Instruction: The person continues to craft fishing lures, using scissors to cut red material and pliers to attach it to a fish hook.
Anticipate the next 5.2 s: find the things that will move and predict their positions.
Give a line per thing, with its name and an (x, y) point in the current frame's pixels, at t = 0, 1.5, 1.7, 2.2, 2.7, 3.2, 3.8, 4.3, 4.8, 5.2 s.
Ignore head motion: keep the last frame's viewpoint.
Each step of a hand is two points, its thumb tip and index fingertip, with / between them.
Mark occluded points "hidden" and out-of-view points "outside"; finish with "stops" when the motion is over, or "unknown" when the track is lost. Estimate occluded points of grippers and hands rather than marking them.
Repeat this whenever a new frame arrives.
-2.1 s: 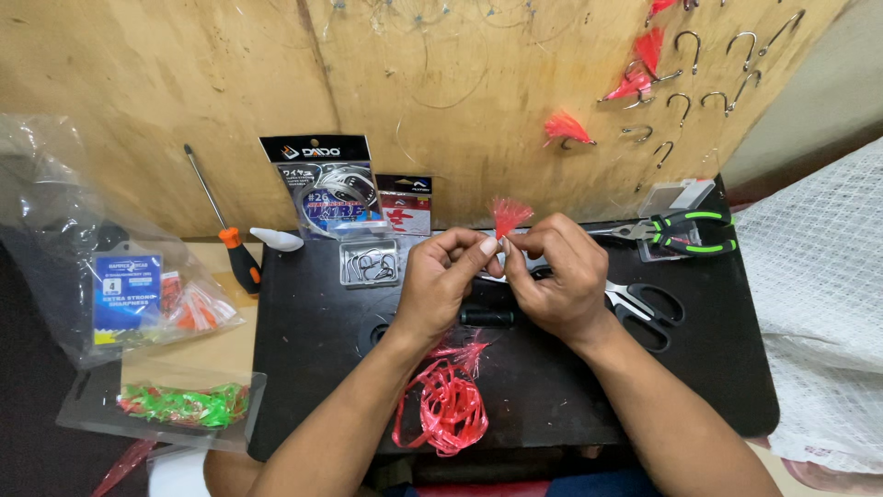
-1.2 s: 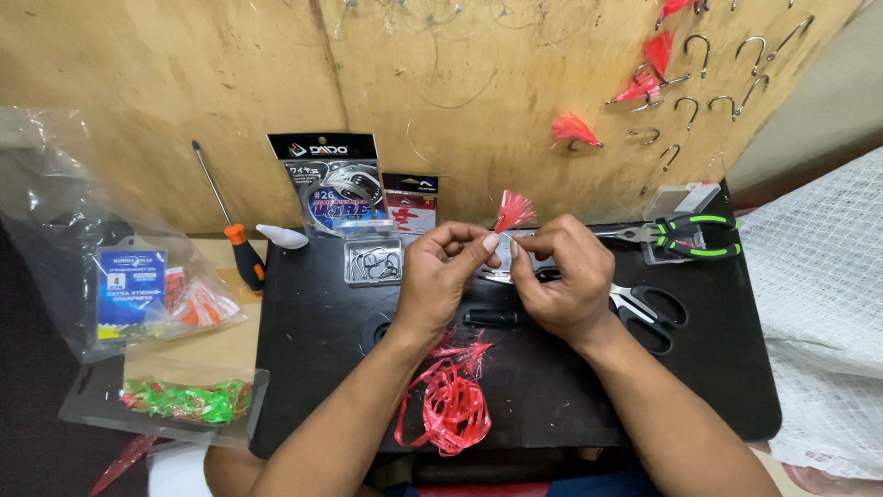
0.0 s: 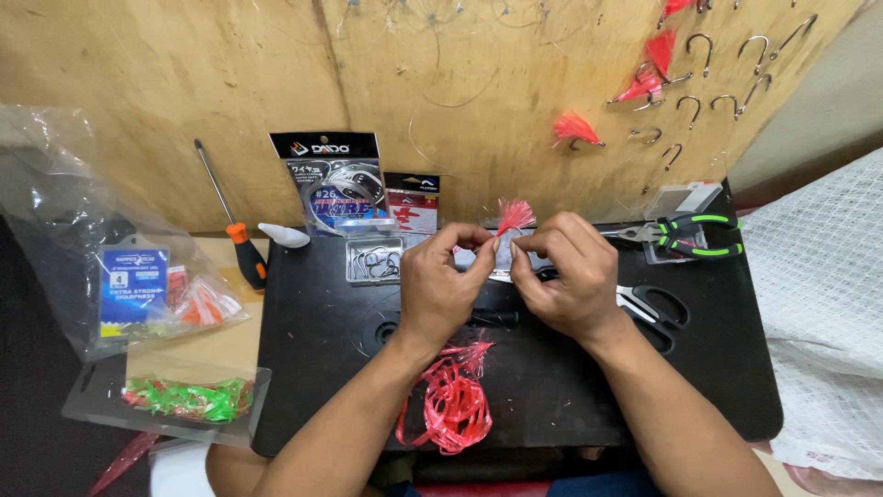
red tufted fishing lure: (515, 217) (509, 216) (510, 217) (510, 221) (511, 222) (516, 225) (513, 223) (521, 230) (484, 194) (500, 207)
left hand: (496, 244)/(492, 240) (488, 242)/(482, 235) (486, 242)/(485, 236) (490, 242)/(490, 237) (492, 243)/(492, 239) (496, 244)/(498, 245) (493, 242)/(494, 242) (500, 250)/(505, 251) (462, 213)/(464, 204) (474, 219)/(475, 208)
right hand: (511, 239)/(515, 244) (522, 229)/(523, 225) (516, 230)/(518, 230) (508, 239)/(508, 242) (507, 240)/(509, 245) (508, 238)/(510, 246) (512, 239)/(516, 245) (537, 216)/(545, 223) (497, 247)/(497, 241) (511, 235)/(508, 225)

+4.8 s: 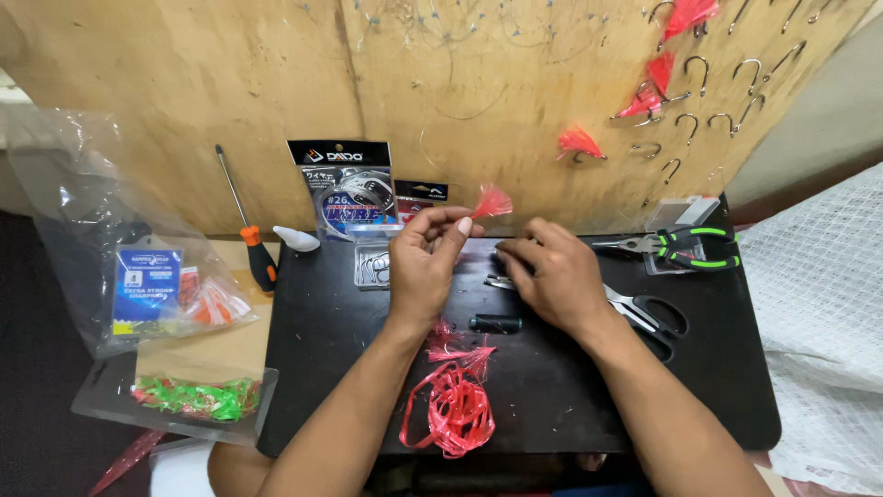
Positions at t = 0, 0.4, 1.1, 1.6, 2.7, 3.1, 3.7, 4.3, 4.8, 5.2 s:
red tufted fishing lure: (491, 203) (506, 215) (627, 185) (553, 214) (404, 156) (364, 170) (333, 158) (342, 153) (310, 150) (400, 177)
dark green thread spool: (495, 324) (495, 324) (495, 324) (495, 324) (495, 324) (495, 324) (495, 324) (463, 301) (459, 293) (387, 226)
left hand: (469, 220)/(472, 212) (481, 226)/(482, 216) (495, 254)/(507, 233) (515, 277)/(512, 221) (399, 204)/(419, 193) (393, 198)/(402, 184) (368, 189)/(379, 180) (375, 182)/(386, 175) (345, 179)/(362, 173) (485, 247)/(501, 230)
right hand: (502, 255)/(502, 249) (516, 243)/(513, 233) (615, 189)/(610, 192) (549, 231)/(553, 230) (480, 269)/(479, 269) (523, 246)/(523, 240) (542, 234)/(550, 210) (459, 310)/(466, 292) (456, 310)/(451, 281) (378, 256)/(378, 217)

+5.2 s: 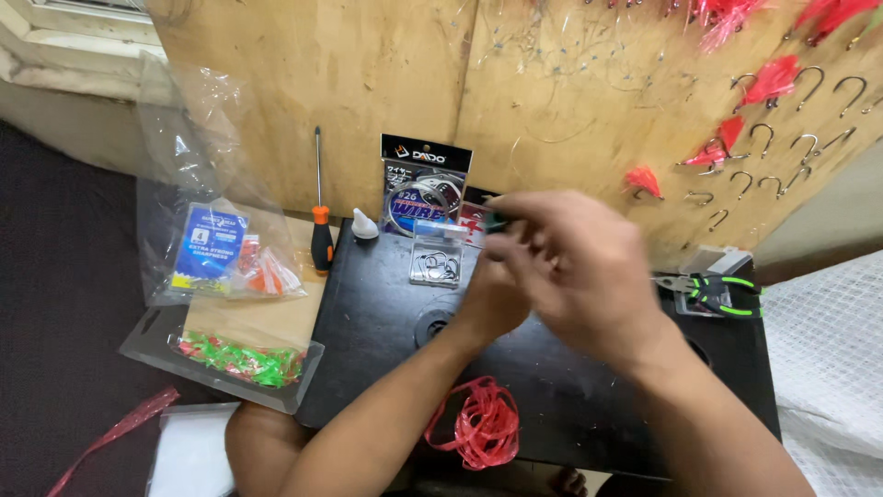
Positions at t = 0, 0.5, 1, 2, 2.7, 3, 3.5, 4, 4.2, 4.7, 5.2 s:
red tufted fishing lure: (490, 182) (565, 223) (527, 187) (480, 166) (435, 35) (409, 58) (404, 118) (387, 139) (382, 157) (406, 163) (391, 141)
red tufted fishing lure: (555, 286) (555, 286) (555, 286) hidden (570, 188) (569, 238) (539, 267) (552, 318) (533, 291) (547, 275) (556, 248)
red tufted fishing lure: (532, 272) (532, 272) (532, 272) hidden (579, 263) (582, 269) (613, 276) (625, 337) (631, 332) (646, 320) (662, 308)
bundle of red ribbon: (481, 422) (481, 422) (474, 421) (525, 343) stops
dark green thread spool: (494, 221) (434, 252) (404, 268) stops
left hand: (554, 258)/(572, 246) (553, 252)/(555, 260) (526, 219)/(529, 227) (494, 204)/(503, 206) (454, 88)/(463, 98) (418, 105)/(427, 113) (413, 155)/(422, 160) (405, 182)/(422, 192) (398, 198)/(415, 202) (400, 205)/(416, 212) (392, 185)/(405, 194)
right hand: (486, 245)/(495, 210) (367, 289)/(375, 291) (489, 424)/(487, 403) (520, 265)/(520, 259) (586, 223)/(579, 214) (605, 213)/(595, 204) (614, 245)/(605, 241) (631, 262)/(628, 269) (618, 282)/(616, 285) (624, 288)/(624, 283) (660, 269)/(651, 242)

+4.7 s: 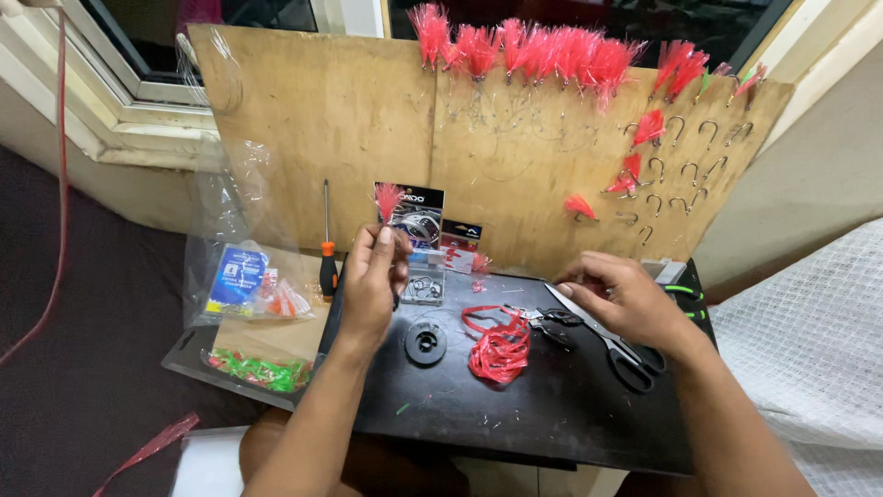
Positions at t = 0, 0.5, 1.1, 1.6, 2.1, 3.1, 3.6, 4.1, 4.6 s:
red tufted fishing lure: (388, 200) (376, 185) (408, 201) (451, 245) (465, 337) (449, 341) (421, 314) (385, 324) (426, 317)
red tufted fishing lure: (480, 262) (482, 241) (461, 281) (479, 291) hidden hidden (479, 311) (401, 324) (448, 317)
red tufted fishing lure: (589, 316) (600, 306) (552, 300) (567, 294) (562, 332) (562, 305) (513, 307) (486, 324) (491, 315)
left hand: (384, 231)/(397, 236) (378, 216)/(388, 223) (431, 250)/(411, 225) (422, 258)/(440, 243) (433, 310)/(424, 286) (395, 320)/(409, 319) (371, 286)/(376, 292) (341, 273)/(339, 273) (376, 260)/(379, 265)
right hand: (562, 287)/(563, 284) (587, 270)/(578, 250) (574, 277)/(573, 273) (578, 262)/(579, 262) (596, 317)/(596, 320) (623, 311)/(624, 317) (610, 320)/(608, 324) (681, 293)/(677, 303) (614, 303)/(610, 313)

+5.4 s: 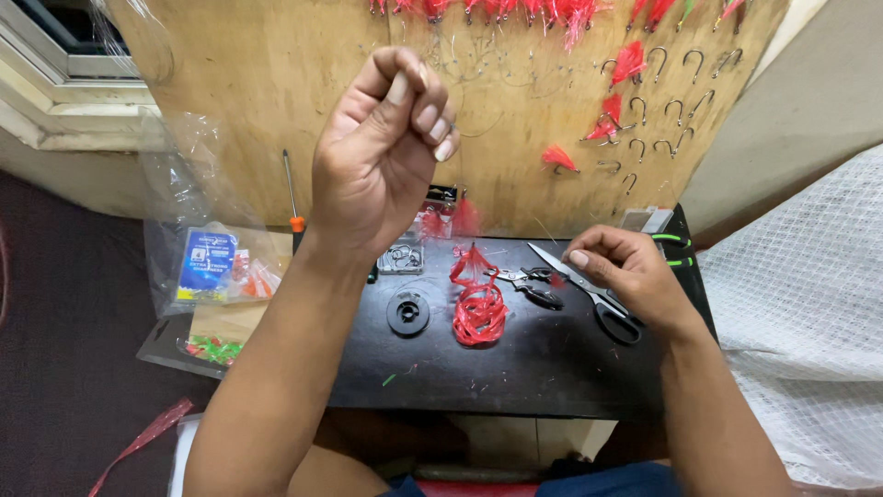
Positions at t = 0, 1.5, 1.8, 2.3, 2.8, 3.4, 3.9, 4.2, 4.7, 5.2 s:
red tufted fishing lure: (465, 217) (478, 153) (435, 169) (457, 254) hidden hidden hidden hidden hidden hidden
red tufted fishing lure: (433, 224) (457, 201) (415, 185) hidden hidden hidden hidden hidden hidden hidden
bundle of red ribbon: (479, 313) (460, 310) (464, 321) stops
left hand: (408, 84)/(411, 82) (409, 60)/(415, 54) (377, 20)/(391, 21) (477, 153)/(489, 162) (540, 287)/(533, 255) (507, 254)/(496, 293) (510, 267)/(496, 304) (511, 266)/(499, 301) (507, 262)/(498, 295) (520, 229)/(534, 242)
right hand: (573, 254)/(573, 265) (499, 309)/(496, 303) (542, 311)/(544, 281) (598, 226)/(577, 211) (575, 208)/(550, 178) (536, 274)/(517, 249) (527, 269)/(523, 260) (533, 267)/(529, 261) (537, 263)/(534, 258) (555, 232)/(551, 231)

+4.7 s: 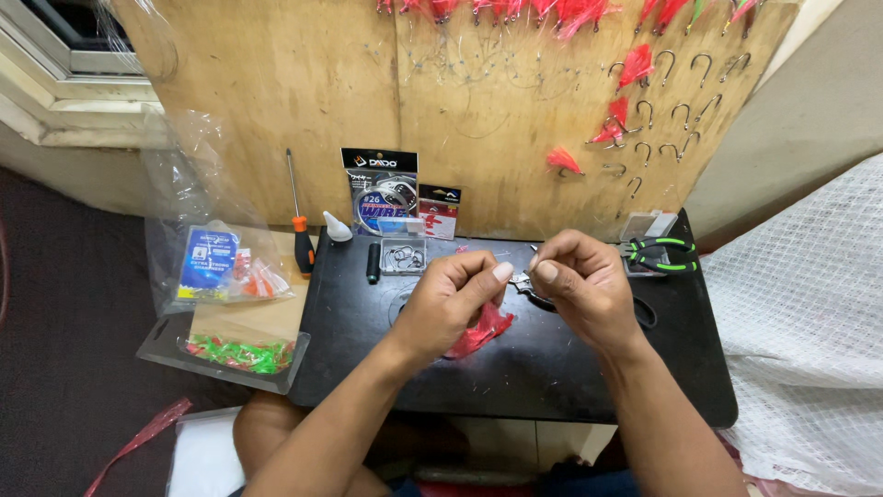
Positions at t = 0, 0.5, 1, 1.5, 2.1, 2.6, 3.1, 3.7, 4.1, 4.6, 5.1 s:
red tufted fishing lure: hidden hidden hidden hidden (491, 257) (470, 274) (452, 308) (426, 353) (401, 291) (336, 111) outside
red tufted fishing lure: hidden hidden hidden hidden (521, 279) (525, 260) (547, 239) (564, 217) (545, 239) (483, 220) (345, 116)
red tufted fishing lure: hidden hidden hidden hidden hidden (510, 295) (541, 281) (550, 264) (535, 282) (480, 266) hidden
left hand: (511, 266)/(501, 299) (525, 233)/(539, 246) (510, 240)/(539, 256) (412, 202)/(456, 207) (360, 193)/(382, 185) (461, 282)/(466, 270) (447, 292)/(450, 287) (435, 320)/(450, 311) (423, 276)/(421, 259) (331, 148)/(330, 147) (208, 3)/(212, 9)
right hand: (541, 267)/(538, 262) (559, 236)/(555, 235) (579, 200)/(579, 201) (490, 322)/(471, 284) (526, 283)/(519, 292) (530, 258)/(525, 273) (551, 235)/(549, 252) (565, 214)/(563, 230) (547, 240)/(545, 251) (484, 220)/(481, 228) (348, 118)/(345, 137)

